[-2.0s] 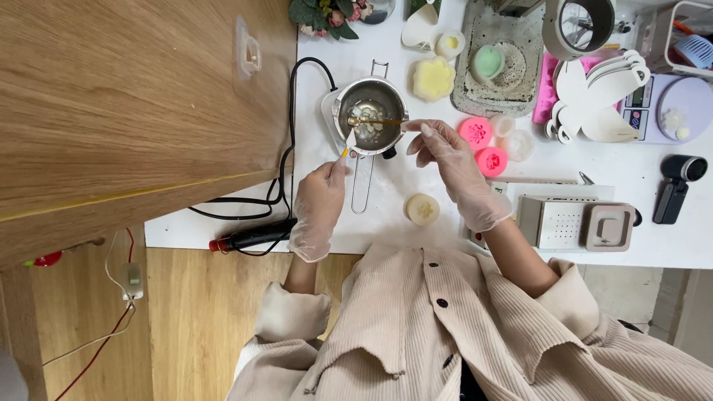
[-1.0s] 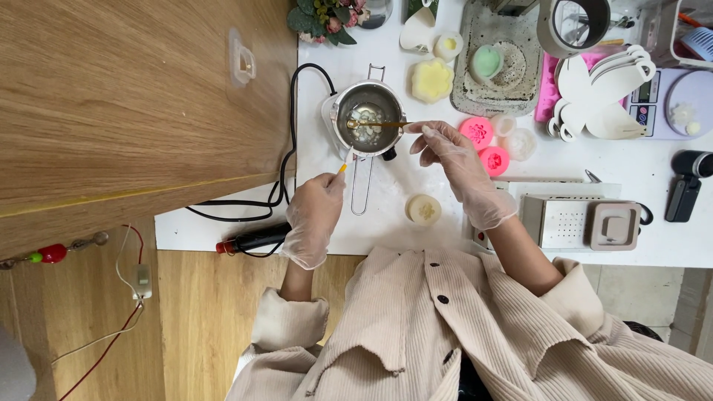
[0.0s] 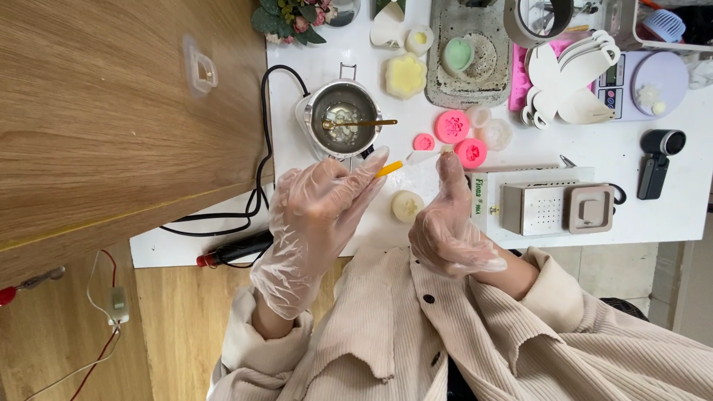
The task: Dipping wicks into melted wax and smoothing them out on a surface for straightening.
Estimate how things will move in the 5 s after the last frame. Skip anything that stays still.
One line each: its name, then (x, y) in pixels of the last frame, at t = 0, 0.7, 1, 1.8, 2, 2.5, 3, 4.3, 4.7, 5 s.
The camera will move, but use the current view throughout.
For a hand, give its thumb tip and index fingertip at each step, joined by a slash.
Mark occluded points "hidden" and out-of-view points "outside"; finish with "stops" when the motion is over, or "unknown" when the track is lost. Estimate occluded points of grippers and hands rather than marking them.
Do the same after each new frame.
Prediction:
small spatula with yellow handle: (391, 168) (381, 173) (378, 174) (353, 164) (354, 162) (349, 158) (359, 165) (366, 162) (341, 155) (346, 159)
left hand: (375, 186)/(384, 152) (367, 192)/(372, 158) (368, 191)/(371, 164) (347, 177)/(351, 170) (346, 179)/(351, 171) (343, 166)/(355, 168) (352, 176)/(362, 174) (363, 172)/(361, 179) (337, 163)/(332, 169) (341, 168)/(348, 175)
right hand: (457, 152)/(480, 253) (437, 153)/(469, 243) (426, 156)/(455, 236) (371, 141)/(379, 181) (366, 137)/(369, 173) (385, 134)/(417, 197) (392, 133)/(431, 200) (371, 162)/(402, 221) (397, 135)/(438, 205) (400, 142)/(441, 211)

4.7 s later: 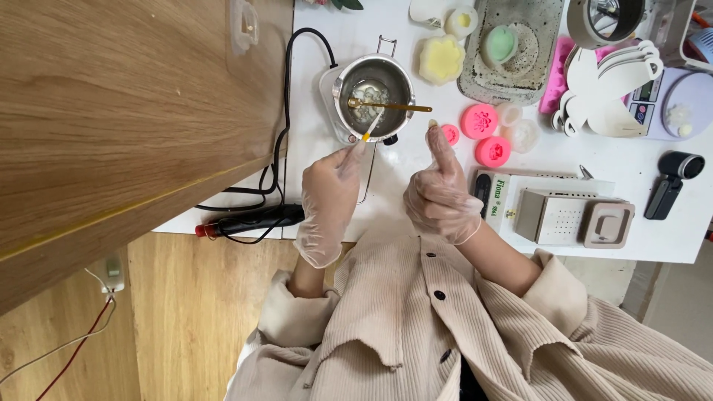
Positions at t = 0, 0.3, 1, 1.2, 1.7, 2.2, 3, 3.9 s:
small spatula with yellow handle: (367, 136) (373, 141) (391, 161) (391, 161) (396, 154) (386, 144) (385, 154) (376, 144)
left hand: (363, 145)/(353, 149) (367, 150)/(371, 158) (380, 174)/(384, 172) (380, 175)/(382, 171) (386, 168)/(385, 159) (381, 157)/(380, 154) (379, 167)/(374, 163) (369, 159)/(372, 155)
right hand: (437, 124)/(473, 204) (439, 130)/(473, 209) (431, 133)/(458, 194) (430, 134)/(452, 191) (428, 130)/(453, 193) (421, 125)/(448, 190) (414, 122)/(410, 163) (398, 127)/(399, 169)

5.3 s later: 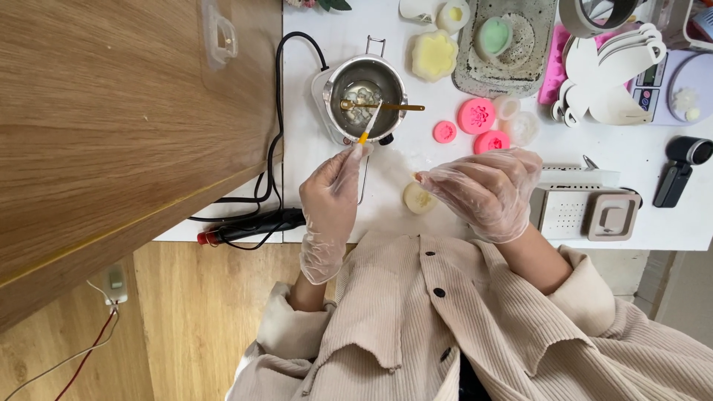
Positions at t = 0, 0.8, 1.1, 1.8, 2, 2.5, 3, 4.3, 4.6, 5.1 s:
small spatula with yellow handle: (364, 137) (373, 135) (375, 134) (371, 137) (371, 138) (353, 127) (394, 138) (440, 203) (556, 263) (581, 250)
left hand: (358, 155)/(361, 146) (369, 154)/(370, 143) (368, 153)/(370, 140) (365, 153)/(367, 146) (364, 155)/(366, 147) (350, 140)/(359, 136) (387, 175)/(360, 134) (346, 164)/(370, 177) (366, 166)/(363, 167) (469, 204)/(457, 178)
right hand: (421, 186)/(437, 173) (427, 173)/(453, 160) (419, 163)/(433, 155) (421, 141)/(428, 134) (414, 132)/(414, 124) (377, 123)/(385, 105) (392, 128)/(393, 133) (439, 214)/(434, 213) (558, 273)/(555, 261) (580, 273)/(591, 245)

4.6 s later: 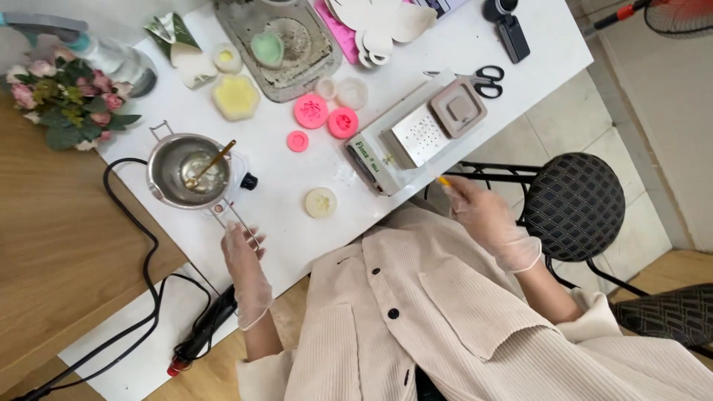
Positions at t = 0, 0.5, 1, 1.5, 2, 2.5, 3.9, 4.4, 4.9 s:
small spatula with yellow handle: (443, 183) (464, 154) (448, 165) (443, 154) (451, 147) (446, 140) (439, 171) (448, 175) (435, 156)
left hand: (229, 225)/(241, 223) (311, 199)/(286, 186) (416, 180)/(398, 165) (414, 174)/(399, 154) (407, 180)/(394, 158) (402, 180)/(391, 159) (399, 163)/(430, 129) (404, 166)/(436, 133) (407, 169)/(435, 132)
right hand: (447, 190)/(445, 180) (478, 172)/(467, 144) (464, 192)/(456, 157) (448, 177)/(447, 151) (452, 170)/(453, 147) (447, 160)/(449, 139) (443, 196)/(443, 167) (449, 207)/(453, 174) (434, 185)/(438, 154)

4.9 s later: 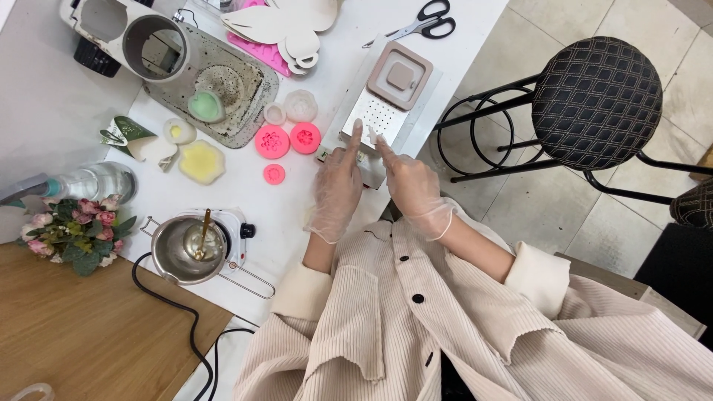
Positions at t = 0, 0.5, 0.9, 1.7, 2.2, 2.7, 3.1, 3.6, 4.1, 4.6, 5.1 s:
small spatula with yellow handle: (375, 138) (365, 141) (290, 169) (175, 277) (180, 275) (178, 266) (206, 256) (237, 243) (302, 188) (298, 173) (337, 172)
left hand: (353, 167)/(355, 121) (354, 168)/(353, 126) (291, 197)/(263, 160) (174, 305)/(179, 286) (176, 317)/(180, 289) (199, 314)/(214, 294) (213, 296)/(239, 285) (221, 290)/(244, 277) (215, 317)/(239, 286) (252, 324)/(274, 289) (103, 296)/(113, 264)
right hand: (390, 166)/(376, 135) (376, 168)/(363, 138) (298, 198)/(279, 169) (191, 287)/(161, 290) (194, 282)/(164, 286) (187, 275)/(165, 279) (220, 266)/(193, 270) (224, 254)/(230, 253) (299, 214)/(297, 203) (293, 201)/(288, 201) (337, 198)/(329, 198)

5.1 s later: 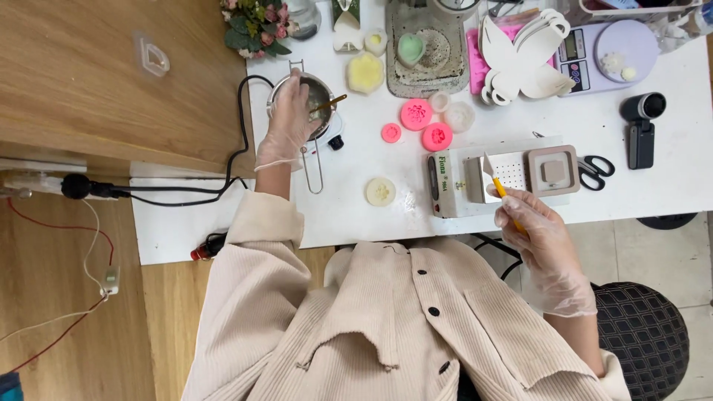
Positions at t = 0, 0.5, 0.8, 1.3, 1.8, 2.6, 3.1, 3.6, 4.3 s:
small spatula with yellow handle: (501, 192) (538, 193) (578, 167) (622, 139) (534, 127) (520, 128) stops
long gold stirring spoon: (325, 105) (325, 105) (325, 105) (325, 105) (325, 105) (325, 105) (325, 105) (291, 118) (282, 105)
left hand: (288, 75)/(300, 69) (300, 106)/(302, 76) (296, 109)/(301, 89) (332, 90)/(318, 75) (381, 124)/(351, 125) unknown
right hand: (510, 201)/(495, 196) (548, 202)/(534, 198) (587, 179)/(577, 172) (624, 148)/(629, 137) (547, 133)/(546, 125) (573, 112)/(564, 104) (337, 128)/(341, 111) (301, 111)/(321, 99) (293, 100)/(297, 97)

